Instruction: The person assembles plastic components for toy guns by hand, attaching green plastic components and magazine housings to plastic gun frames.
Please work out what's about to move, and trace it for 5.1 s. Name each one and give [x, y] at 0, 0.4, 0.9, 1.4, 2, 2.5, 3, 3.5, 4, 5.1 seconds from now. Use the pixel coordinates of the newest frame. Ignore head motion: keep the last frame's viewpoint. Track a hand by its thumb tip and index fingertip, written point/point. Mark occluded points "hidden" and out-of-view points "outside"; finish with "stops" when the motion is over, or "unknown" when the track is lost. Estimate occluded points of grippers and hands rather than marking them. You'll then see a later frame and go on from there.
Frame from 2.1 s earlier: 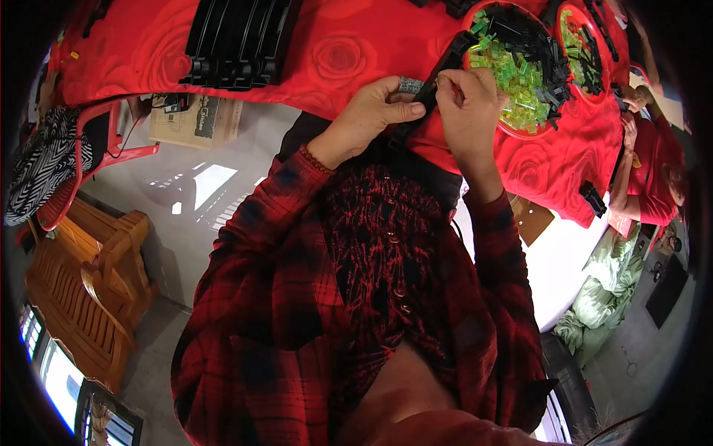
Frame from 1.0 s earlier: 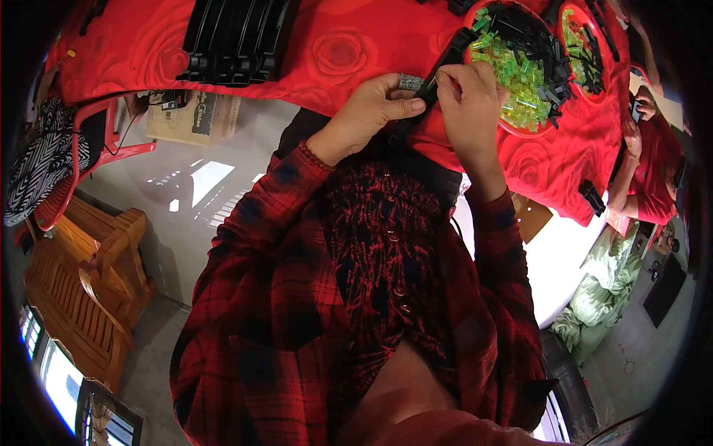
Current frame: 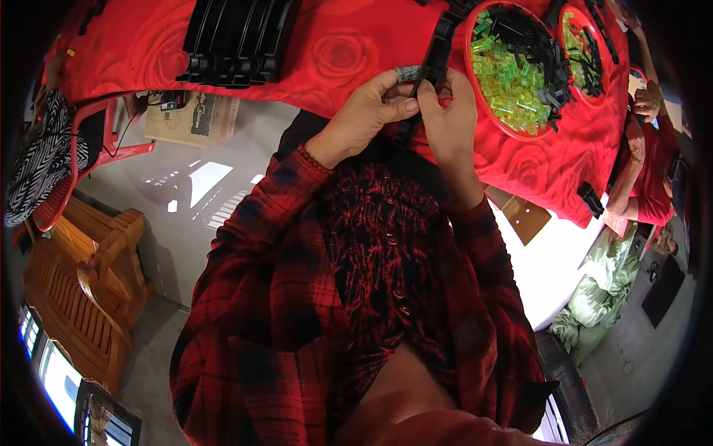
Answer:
left hand: [418, 102]/[423, 78] [417, 108]/[424, 88] [417, 111]/[421, 84] [421, 120]/[425, 96] [414, 95]/[426, 82] [415, 96]/[421, 74] [419, 102]/[425, 78] [421, 93]/[427, 76] [428, 96]/[428, 79] unknown
right hand: [421, 86]/[434, 72] [419, 84]/[429, 79] [424, 77]/[428, 75] [422, 84]/[432, 86] [428, 84]/[443, 72] [431, 86]/[452, 58] [433, 91]/[456, 66] [436, 89]/[457, 59] [438, 87]/[446, 68] [438, 71]/[441, 65]

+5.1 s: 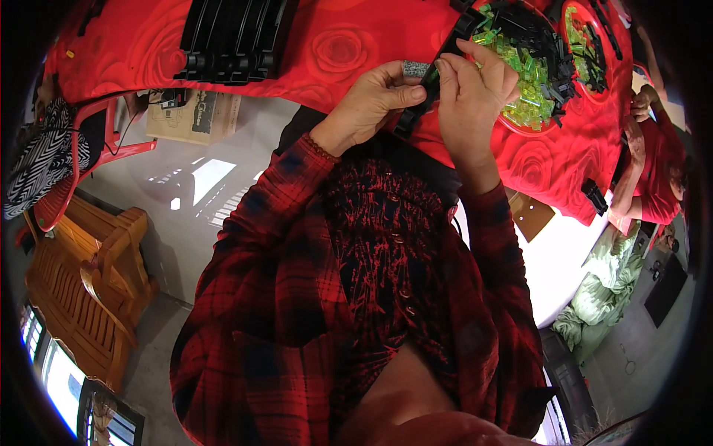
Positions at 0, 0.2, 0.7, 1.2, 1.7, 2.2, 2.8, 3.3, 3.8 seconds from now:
long black plastic gun frame: [433, 76] [433, 75] [440, 68] [446, 73] [446, 74] [452, 76] [459, 88] [442, 67] [448, 81]
right hand: [439, 66]/[443, 59] [442, 69]/[443, 63] [466, 68]/[484, 48] [461, 65]/[467, 46] [458, 70]/[465, 55] [478, 64]/[470, 55] [475, 84]/[484, 70] [443, 77]/[465, 49] [450, 85]/[454, 59]

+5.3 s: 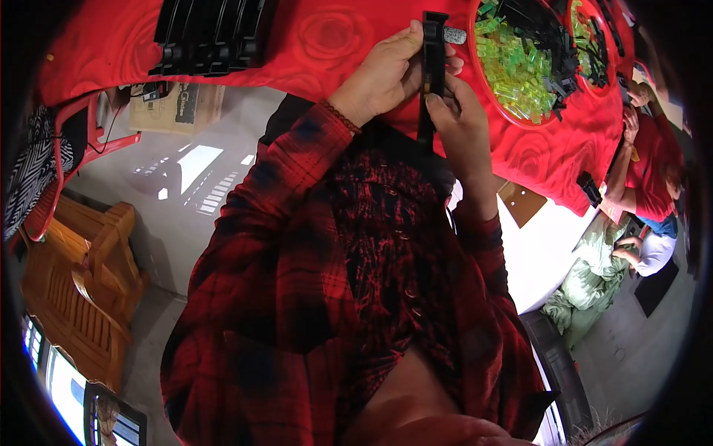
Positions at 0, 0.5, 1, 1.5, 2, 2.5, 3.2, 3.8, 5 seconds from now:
long black plastic gun frame: [433, 76] [434, 80] [434, 80] [425, 82] [426, 80] [430, 80] [430, 72] [428, 64] [447, 66]
small translucent yellow-green plastic piece: [427, 85] [429, 88] [424, 86] [419, 84] [419, 81] hidden hidden [424, 65] [450, 66]
left hand: [408, 20]/[448, 45] [410, 22]/[446, 44] [411, 20]/[445, 43] [406, 17]/[448, 42] [407, 19]/[443, 43] [411, 23]/[443, 39] [405, 6]/[446, 26] [400, 7]/[437, 17] [411, 0]/[446, 13]
right hand: [429, 95]/[432, 78] [430, 91]/[441, 76] [431, 96]/[427, 77] [434, 103]/[426, 74] [423, 94]/[429, 72] [423, 84]/[427, 83] [426, 94]/[434, 75] [413, 112]/[450, 64] [482, 89]/[433, 75]

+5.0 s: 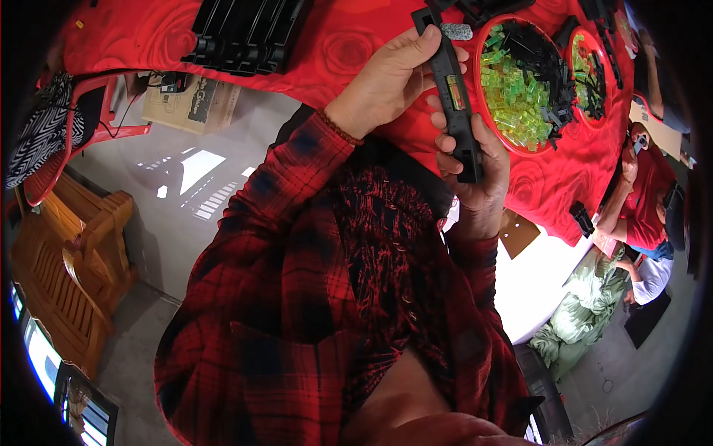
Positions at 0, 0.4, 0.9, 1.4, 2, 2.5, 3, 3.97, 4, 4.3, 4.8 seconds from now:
long black plastic gun frame: [452, 91] [449, 79] [436, 77] [434, 75] [438, 78] [438, 86] [440, 90] [411, 75] [411, 75] [421, 57] [411, 63]
small translucent yellow-green plastic piece: [455, 91] [446, 80] [437, 78] [428, 77] hidden hidden hidden [398, 71] [398, 72] [402, 68] [408, 61]
left hand: [426, 29]/[455, 43] [425, 39]/[453, 48] [418, 40]/[448, 57] [415, 43]/[440, 53] [420, 49]/[452, 56] [424, 55]/[445, 65] [426, 54]/[445, 69] [421, 44]/[431, 53] [421, 47]/[430, 55] [420, 35]/[437, 43] [405, 31]/[433, 46]
right hand: [482, 114]/[439, 99] [440, 114]/[455, 86] [420, 117]/[440, 84] [438, 97]/[457, 77] [436, 84]/[438, 83] [429, 92]/[432, 74] [426, 104]/[428, 84] [515, 29]/[521, 35] [512, 29]/[519, 36] [502, 27]/[518, 36] [515, 31]/[527, 37]

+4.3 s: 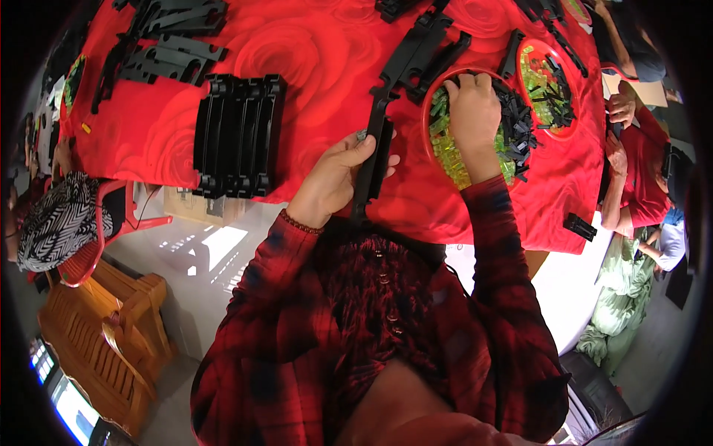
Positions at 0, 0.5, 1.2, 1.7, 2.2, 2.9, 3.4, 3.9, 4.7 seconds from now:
long black plastic gun frame: [374, 153] [368, 160] [384, 156] [391, 157] [396, 158] [398, 168] [399, 165] stops
small translucent yellow-green plastic piece: [362, 165] [365, 159] [383, 153] [388, 153] [393, 156] [396, 159] [398, 161] [393, 161] [390, 162]
small flat black plastic strip: hidden [452, 89] [453, 131] [423, 154] [409, 156] [396, 152] [410, 155] [428, 157] [420, 159]
left hand: [367, 134]/[386, 132] [355, 134]/[384, 136] [370, 134]/[398, 131] [375, 141]/[398, 130] [379, 144]/[407, 144] [383, 149]/[408, 148] stops
right hand: [446, 83]/[464, 85] [457, 83]/[470, 84] [459, 140]/[466, 133] [441, 149]/[443, 141] [423, 144]/[424, 135] [401, 150]/[406, 146] [426, 142]/[419, 135] [440, 138]/[425, 139] [429, 161]/[417, 147]

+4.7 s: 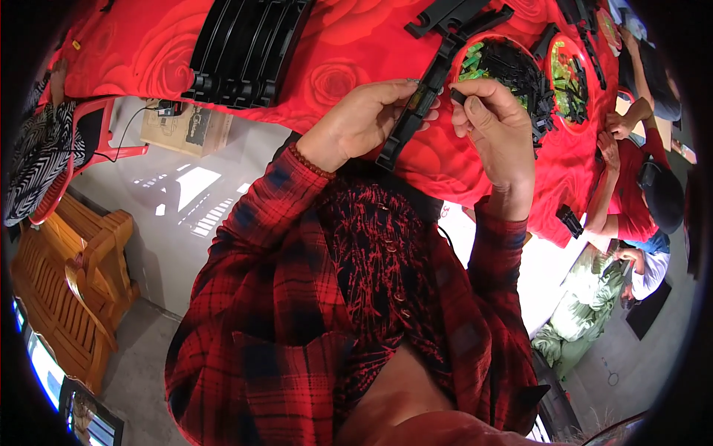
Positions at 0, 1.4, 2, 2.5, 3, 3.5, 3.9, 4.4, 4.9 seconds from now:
long black plastic gun frame: [421, 100] [423, 108] [425, 112] [428, 117] [436, 107] [438, 105] [442, 110] [446, 111] [448, 115]
small flat black plastic strip: [459, 97] [435, 99] [430, 106] hidden hidden hidden hidden hidden hidden
left hand: [409, 82]/[434, 90] [413, 86]/[437, 97] [416, 90]/[436, 97] [428, 99]/[444, 105] [432, 114]/[440, 109] [426, 113]/[442, 103] [435, 118]/[444, 112] [434, 116]/[439, 119] [443, 120]/[445, 122]
right hand: [468, 101]/[457, 85] [448, 99]/[444, 90] [440, 97]/[445, 78] [445, 94]/[444, 76] [450, 98]/[449, 82] [494, 98]/[507, 79] [469, 92]/[496, 67] [466, 105]/[503, 81] [470, 106]/[508, 86]

